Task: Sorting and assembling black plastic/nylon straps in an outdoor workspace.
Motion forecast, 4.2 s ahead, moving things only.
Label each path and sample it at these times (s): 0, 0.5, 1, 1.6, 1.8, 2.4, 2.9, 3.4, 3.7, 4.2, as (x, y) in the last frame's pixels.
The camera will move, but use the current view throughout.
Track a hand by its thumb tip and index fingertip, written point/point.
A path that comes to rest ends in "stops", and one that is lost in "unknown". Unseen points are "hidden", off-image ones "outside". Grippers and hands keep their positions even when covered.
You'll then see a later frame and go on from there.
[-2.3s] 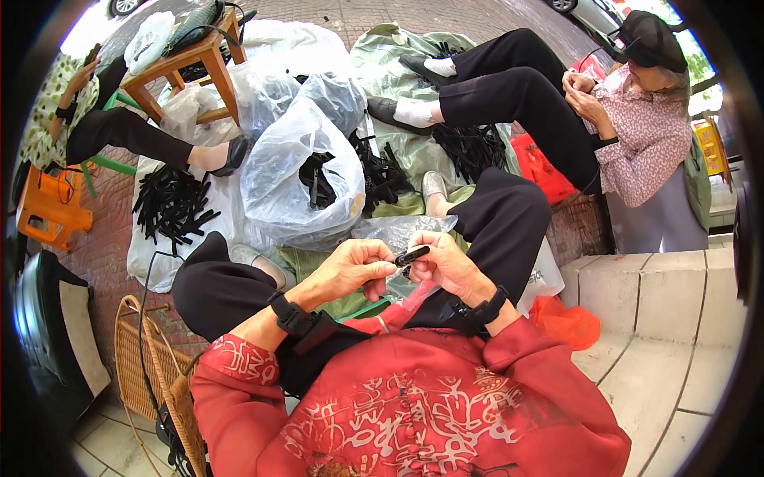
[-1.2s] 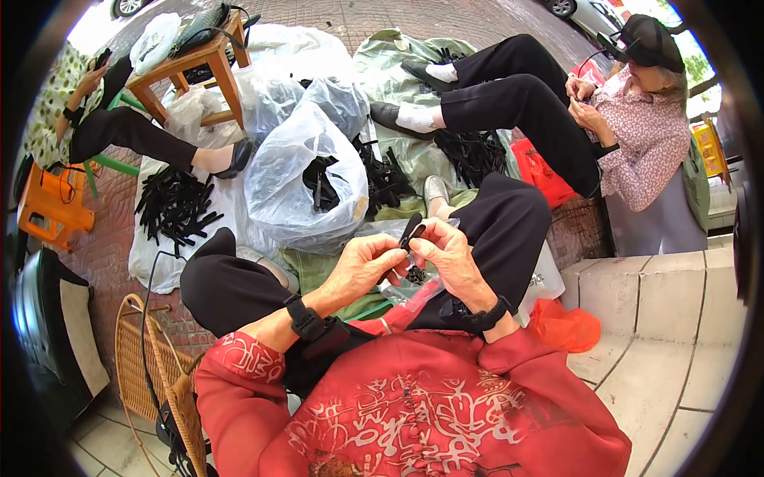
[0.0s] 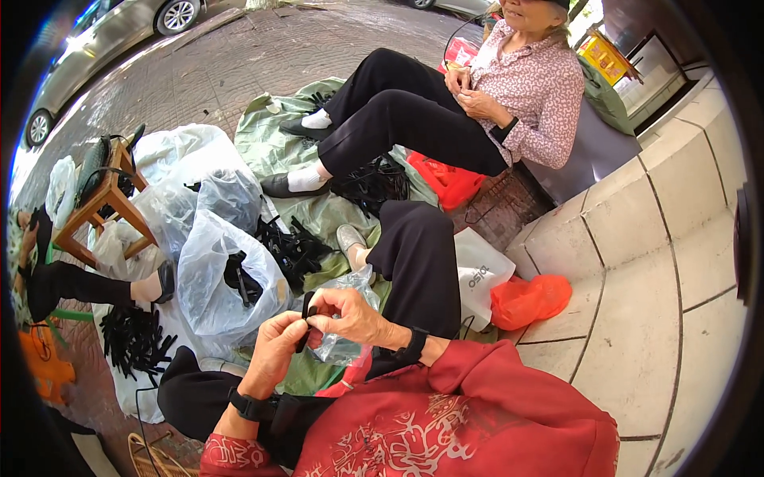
black plastic strap piece: (306, 317) (306, 317) (307, 334) (304, 321) (304, 319) (314, 309) (304, 329) (304, 324) (307, 321) (311, 318)
left hand: (298, 320)/(311, 322) (306, 329)/(311, 326) (302, 335)/(306, 336) (304, 328)/(311, 325) (307, 328)/(308, 321) (323, 325)/(323, 316) (317, 342)/(314, 329) (314, 338)/(311, 326) (314, 335)/(308, 328) (317, 331)/(315, 323)
right hand: (311, 320)/(314, 316) (307, 320)/(311, 321) (304, 324)/(310, 322) (307, 314)/(306, 318) (308, 312)/(306, 315) (324, 298)/(321, 308) (311, 315)/(316, 321) (315, 319)/(322, 322) (317, 316)/(322, 321) (326, 316)/(320, 312)

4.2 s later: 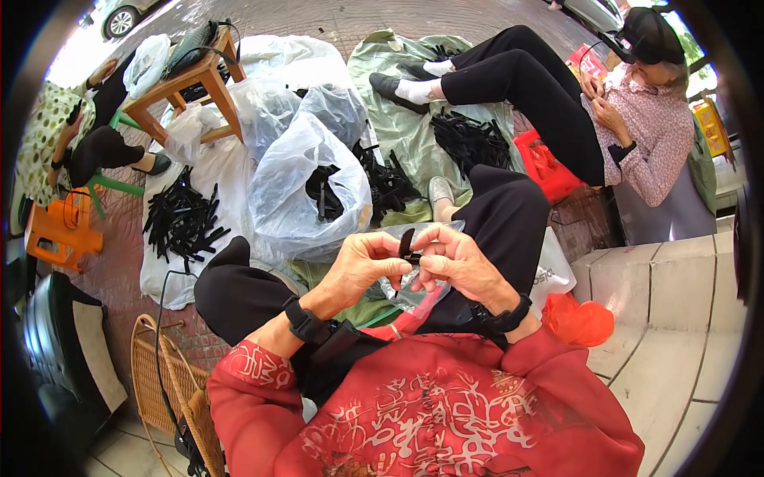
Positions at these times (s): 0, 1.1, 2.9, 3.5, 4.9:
black plastic strap piece: (407, 250) (410, 266) (404, 263) (414, 272) (410, 244)
left hand: (408, 265)/(407, 257) (410, 273)/(406, 258) (401, 257)/(393, 249) (404, 271)/(406, 266) (405, 253)/(409, 242)
right hand: (426, 253)/(418, 247) (417, 275)/(419, 262) (413, 268)/(406, 245) (420, 263)/(413, 264) (417, 237)/(422, 245)

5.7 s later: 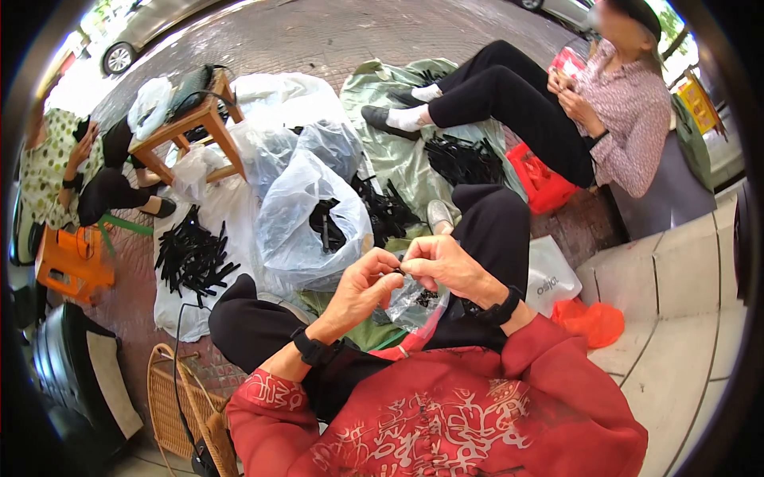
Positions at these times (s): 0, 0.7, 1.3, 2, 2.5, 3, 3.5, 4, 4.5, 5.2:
black plastic strap piece: (400, 270) (410, 265) (413, 263) (420, 274) (384, 279) (399, 276) (398, 278) (385, 285) hidden hidden
left hand: (399, 279)/(399, 268) (409, 276)/(407, 270) (409, 270)/(406, 266) (405, 277)/(405, 265) (379, 275)/(390, 280) (381, 297)/(388, 302) (391, 288)/(395, 288) (384, 290)/(383, 293) (376, 281)/(370, 270) (334, 284)/(331, 275)
right hand: (406, 267)/(408, 270) (416, 258)/(422, 261) (418, 255)/(421, 260) (410, 271)/(410, 268) (400, 254)/(404, 268) (412, 253)/(419, 266) (405, 257)/(411, 271) (392, 279)/(395, 286) (413, 247)/(414, 249) (401, 259)/(399, 261)

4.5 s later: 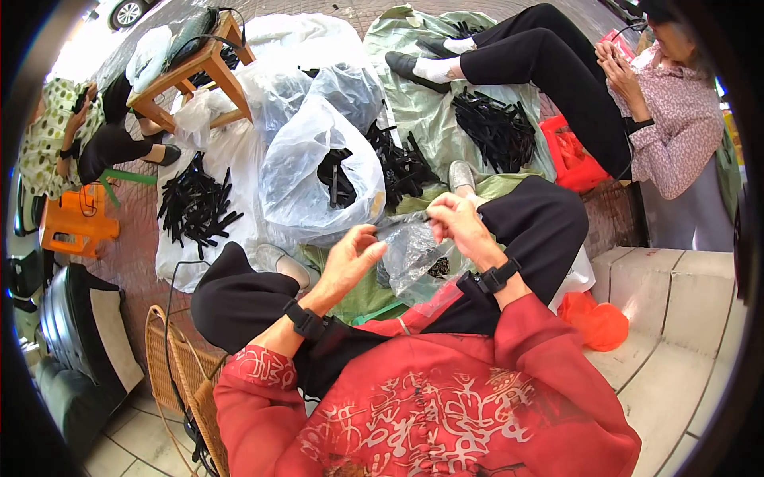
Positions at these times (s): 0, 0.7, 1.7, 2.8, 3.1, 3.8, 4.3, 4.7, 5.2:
black plastic strap piece: hidden hidden (338, 185) (339, 199) (354, 162) (338, 209) (326, 219) (355, 200) (369, 206)
left hand: (381, 247)/(376, 233) (338, 240)/(336, 230) (341, 211)/(337, 196) (321, 217)/(323, 213) (316, 200)/(322, 195) (333, 209)/(334, 213) (327, 206)/(325, 213) (358, 216)/(344, 212) (362, 216)/(366, 197)
right hand: (427, 213)/(428, 216) (413, 223)/(409, 224) (414, 243)/(413, 242) (433, 277)/(433, 278) (413, 253)/(416, 243) (407, 255)/(408, 254) (414, 257)/(417, 256) (430, 259)/(425, 257) (430, 230)/(422, 212)

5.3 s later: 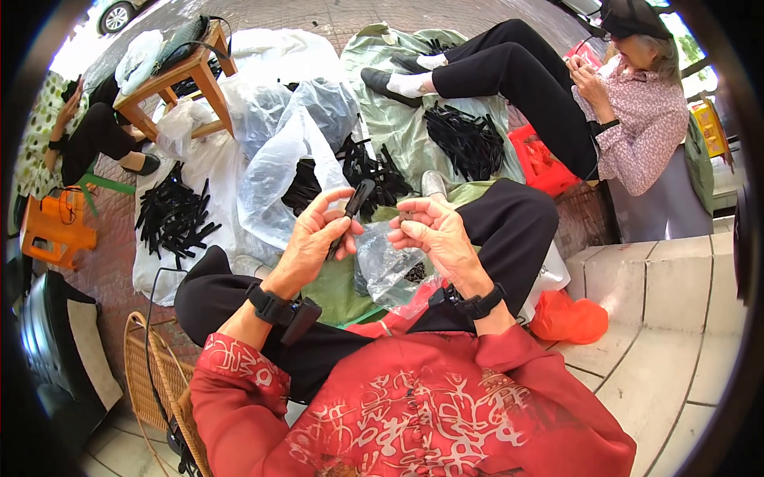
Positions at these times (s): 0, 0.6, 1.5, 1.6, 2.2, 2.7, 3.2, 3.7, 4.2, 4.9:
black plastic strap piece: (352, 210) (369, 241) (365, 252) (366, 255) (364, 246) (363, 244) (374, 249) (379, 253) (375, 256) (387, 248)
small metal fastener: (403, 217) (398, 214) (402, 226) (402, 231) (380, 249) (378, 243) (400, 227) (391, 240) hidden hidden
left hand: (347, 217)/(351, 197) (367, 242)/(373, 236) (369, 244)/(372, 244) (369, 247)/(372, 246) (372, 247)/(369, 237) (372, 245)/(370, 235) (371, 249)/(378, 242) (373, 255)/(382, 250) (374, 259)/(374, 249) (375, 259)/(373, 249)
right hand: (408, 222)/(400, 206) (402, 221)/(395, 202) (410, 225)/(406, 218) (409, 230)/(405, 223) (390, 254)/(382, 248) (384, 252)/(382, 231) (407, 230)/(398, 216) (399, 241)/(386, 231) (391, 251)/(380, 241) (401, 249)/(389, 236)

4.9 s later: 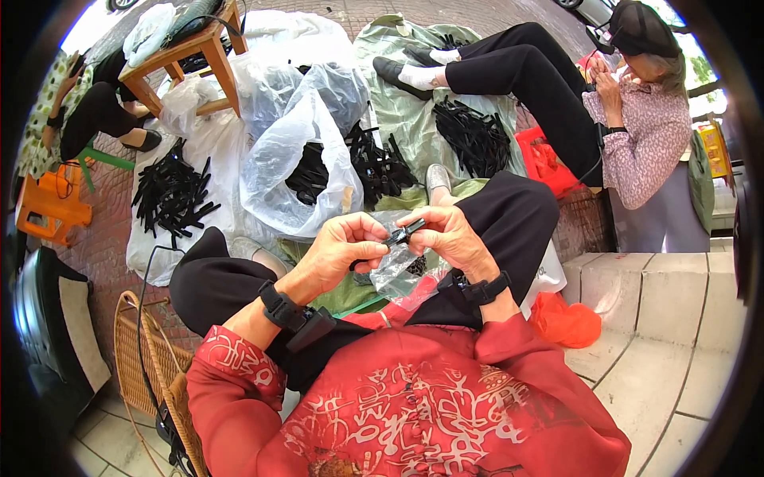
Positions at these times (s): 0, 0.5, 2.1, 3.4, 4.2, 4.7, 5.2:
black plastic strap piece: (396, 236) (391, 240) (400, 258) (405, 263) (409, 265) (403, 262) (399, 257)
left hand: (383, 247)/(382, 236) (384, 248)/(380, 240) (381, 262)/(384, 260) (392, 270)/(389, 271) (390, 270)/(391, 270) (387, 261)/(386, 263) (383, 260)/(380, 261)
right hand: (410, 238)/(398, 224) (398, 247)/(390, 234) (399, 268)/(396, 249) (402, 274)/(396, 259) (407, 274)/(403, 258) (404, 267)/(396, 256) (396, 267)/(391, 254)

